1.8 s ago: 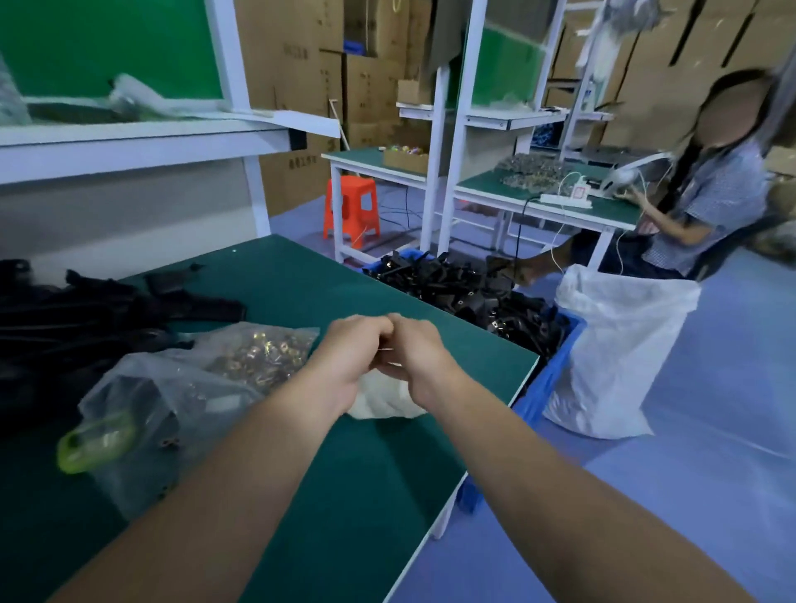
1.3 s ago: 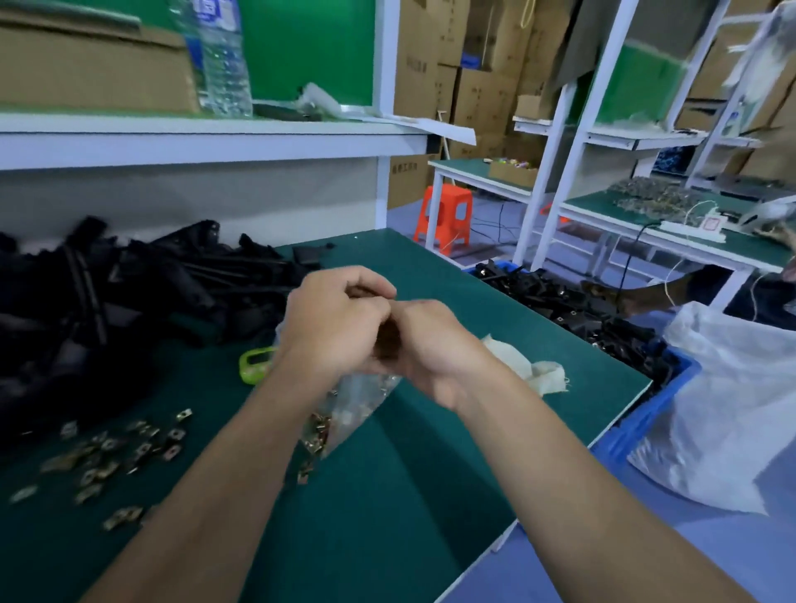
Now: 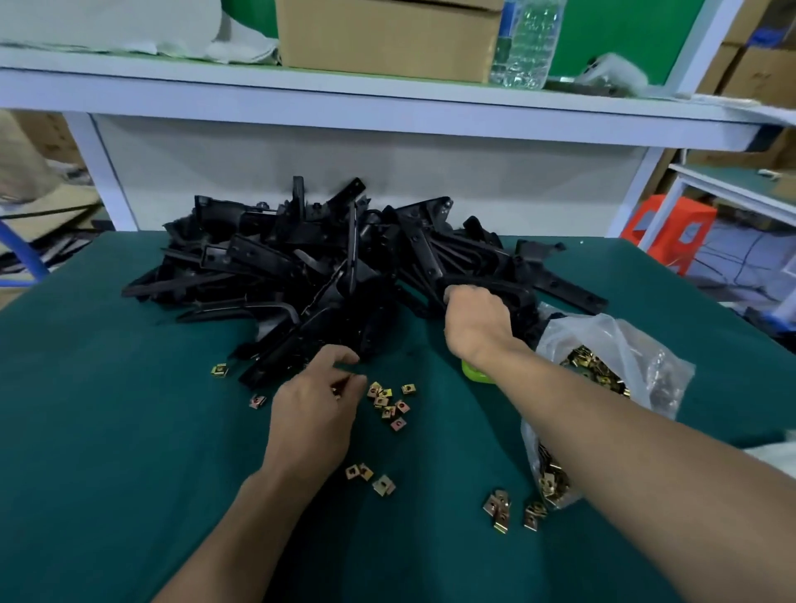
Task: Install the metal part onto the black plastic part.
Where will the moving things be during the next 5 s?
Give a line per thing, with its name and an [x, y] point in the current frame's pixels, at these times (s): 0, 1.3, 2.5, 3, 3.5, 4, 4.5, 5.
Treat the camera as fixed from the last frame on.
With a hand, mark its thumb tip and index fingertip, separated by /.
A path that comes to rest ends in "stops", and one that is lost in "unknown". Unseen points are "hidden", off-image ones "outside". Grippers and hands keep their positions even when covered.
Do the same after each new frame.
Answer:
black angled plastic part: [479, 288] [482, 513] stops
small brass metal clip: hidden hidden hidden [390, 396] [398, 400] [398, 402] [393, 395] [369, 388]
left hand: [359, 372]/[359, 365] [369, 378]/[370, 371] [383, 388]/[393, 376] [384, 394]/[399, 389] [393, 391]/[404, 392] [391, 398]/[411, 393] [380, 380]/[395, 378] [366, 389]/[369, 379]
right hand: [471, 320]/[450, 303] [429, 364]/[411, 359] [396, 401]/[387, 390] [393, 405]/[390, 400] [393, 408]/[391, 400] [399, 412]/[396, 408] [400, 410]/[399, 403] [439, 370]/[429, 346]

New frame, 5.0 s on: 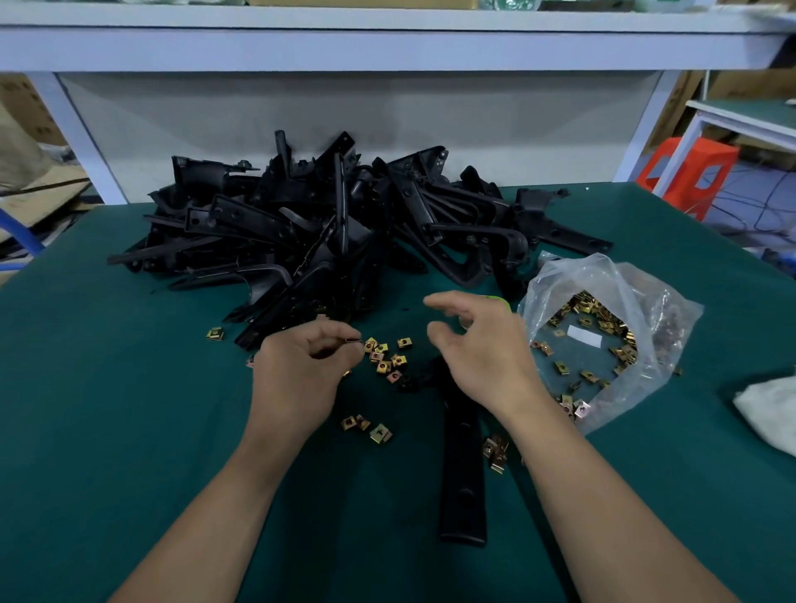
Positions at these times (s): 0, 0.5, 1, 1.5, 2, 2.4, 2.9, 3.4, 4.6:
black angled plastic part: [461, 441] [458, 433] [414, 389] [410, 372] [405, 361] [401, 366] [401, 372] [399, 377] [403, 368]
small brass metal clip: [361, 341] [338, 336] [370, 343] [372, 344] [377, 348] [382, 351] [383, 358] [372, 345] [404, 341]
left hand: [359, 343]/[360, 333] [335, 335]/[343, 335] [363, 339]/[375, 334] [360, 339]/[374, 335] [387, 355]/[386, 356] [379, 343]/[386, 360] [379, 350]/[384, 367] [375, 342]/[384, 362] [381, 430]/[386, 411]
right hand: [432, 320]/[421, 297] [442, 414]/[458, 334] [425, 410]/[415, 367] [430, 381]/[424, 338] [417, 377]/[404, 341] [422, 374]/[401, 341] [430, 375]/[399, 344] [428, 368]/[407, 352] [420, 371]/[415, 346]

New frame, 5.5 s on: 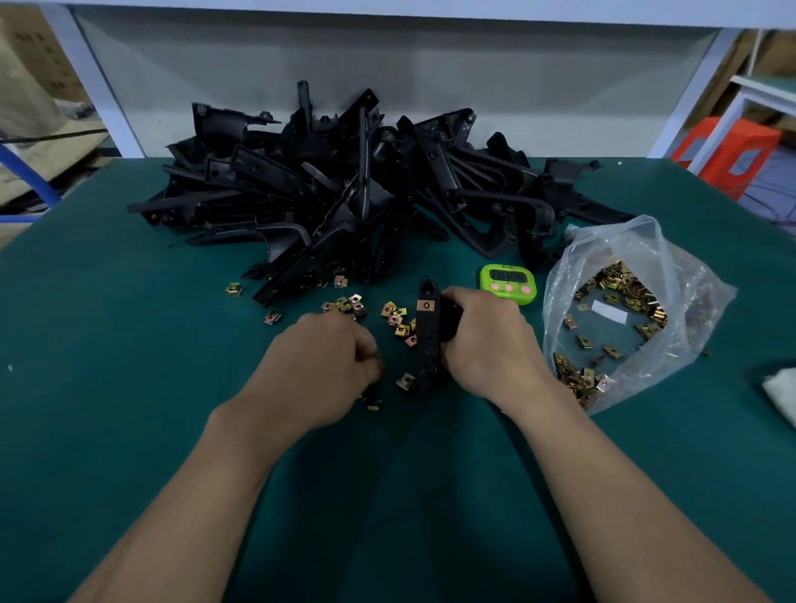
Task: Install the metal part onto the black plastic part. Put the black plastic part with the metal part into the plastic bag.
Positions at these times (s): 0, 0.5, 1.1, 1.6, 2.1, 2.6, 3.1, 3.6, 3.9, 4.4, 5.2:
black angled plastic part: [434, 326] [436, 322] [438, 321] [439, 316] [440, 317] [436, 324] [439, 308] [538, 232] outside outside hidden
small brass metal clip: [425, 305] [427, 302] [429, 302] [432, 297] [432, 297] [427, 304] [429, 294] [497, 172] outside hidden hidden
small copper-toned metal clip: hidden hidden [392, 354] [413, 328] [418, 333] [425, 345] [450, 286] [479, 218] hidden hidden hidden
left hand: [387, 364]/[375, 375] [392, 393]/[388, 396] [394, 353]/[387, 345] [401, 313]/[410, 333] [410, 329]/[417, 319] [420, 337]/[420, 292] [442, 329]/[450, 329] [468, 208]/[484, 220] outside outside outside
right hand: [438, 334]/[431, 307] [438, 330]/[434, 308] [436, 326]/[435, 305] [444, 325]/[440, 299] [443, 327]/[437, 293] [437, 331]/[429, 313] [447, 328]/[442, 306] [590, 296]/[571, 250] outside outside outside

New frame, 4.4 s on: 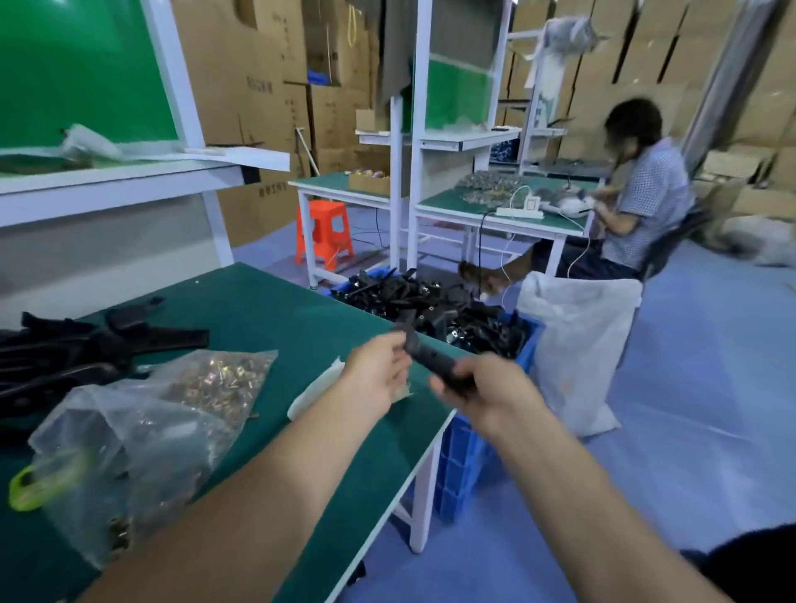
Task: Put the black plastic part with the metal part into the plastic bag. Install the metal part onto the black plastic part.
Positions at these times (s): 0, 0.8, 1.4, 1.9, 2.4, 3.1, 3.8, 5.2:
black angled plastic part: [47, 384] [47, 384] [47, 384] [58, 379] outside outside outside outside
left hand: [408, 335]/[408, 343] [219, 326]/[250, 316] outside outside outside outside outside outside
right hand: [449, 372]/[446, 365] [229, 350]/[206, 349] outside outside outside outside outside outside

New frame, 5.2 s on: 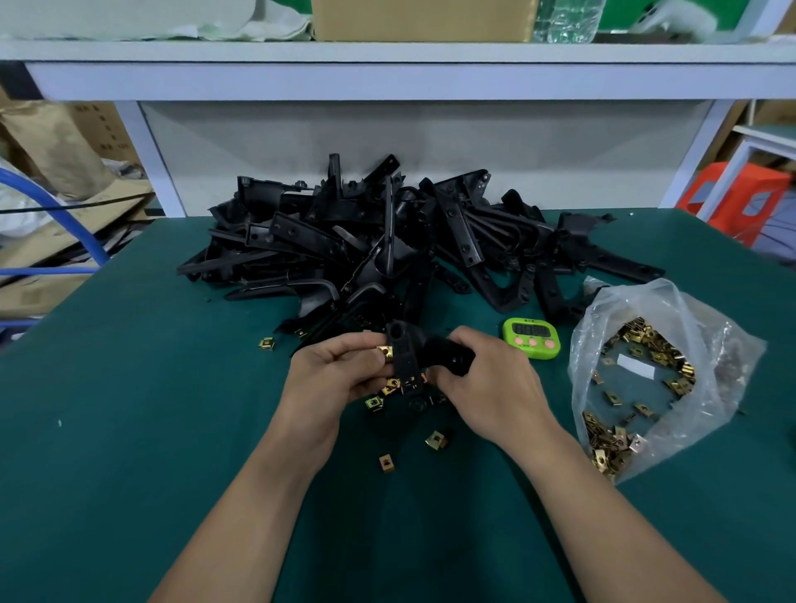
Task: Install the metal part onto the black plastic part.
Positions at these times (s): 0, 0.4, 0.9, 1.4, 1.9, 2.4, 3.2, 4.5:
black angled plastic part: [423, 352] [422, 356] [412, 351] [408, 353] [410, 356] [444, 332] [446, 360] [452, 352]
small brass metal clip: [386, 353] [386, 355] [370, 355] [378, 348] [387, 342] [429, 305] [429, 325] [446, 318]
left hand: [381, 357]/[383, 342] [384, 363]/[382, 347] [391, 355]/[380, 329] [394, 354]/[366, 300] [410, 359]/[411, 368] [397, 367]/[414, 392] [375, 384]/[391, 379] [421, 406]/[425, 390]
right hand: [429, 365]/[444, 358] [428, 370]/[441, 357] [437, 367]/[449, 361] [422, 372]/[435, 362] [416, 369]/[440, 371] [444, 345]/[467, 351] [434, 394]/[444, 381] [425, 403]/[442, 398]

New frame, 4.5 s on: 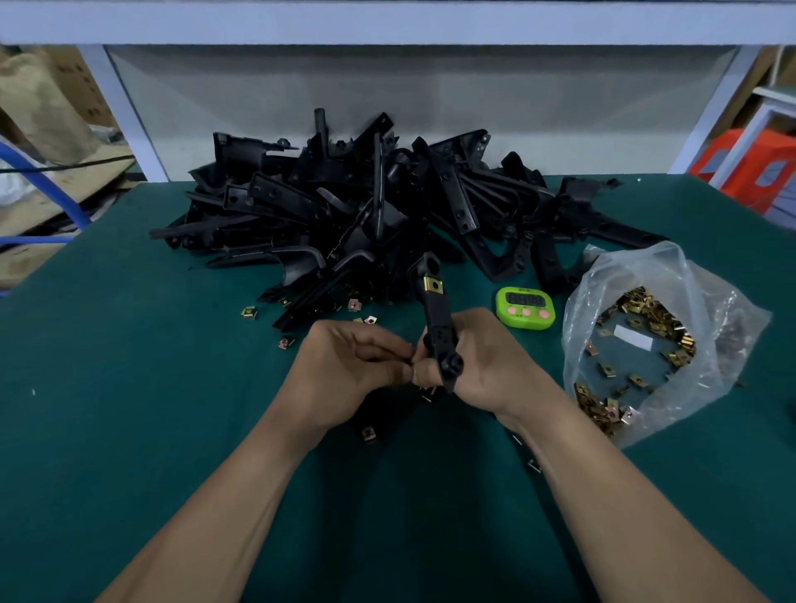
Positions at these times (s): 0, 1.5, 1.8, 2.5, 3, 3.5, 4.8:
small brass metal clip: [433, 285] [417, 303] [417, 306] [414, 310] [410, 307] [404, 308] [401, 295]
small copper-toned metal clip: [410, 364] [409, 349] [409, 353] [408, 348] [411, 353] [412, 351] [398, 339]
left hand: [406, 377]/[410, 360] [401, 351]/[407, 340] [405, 356]/[409, 347] [398, 351]/[404, 345] [406, 350]/[414, 321] [410, 345]/[406, 307] [417, 350]/[403, 366]
right hand: [408, 374]/[429, 369] [447, 348]/[452, 331] [443, 348]/[449, 332] [463, 335]/[467, 334] [470, 340]/[466, 337] [467, 344]/[470, 340] [447, 346]/[455, 346]

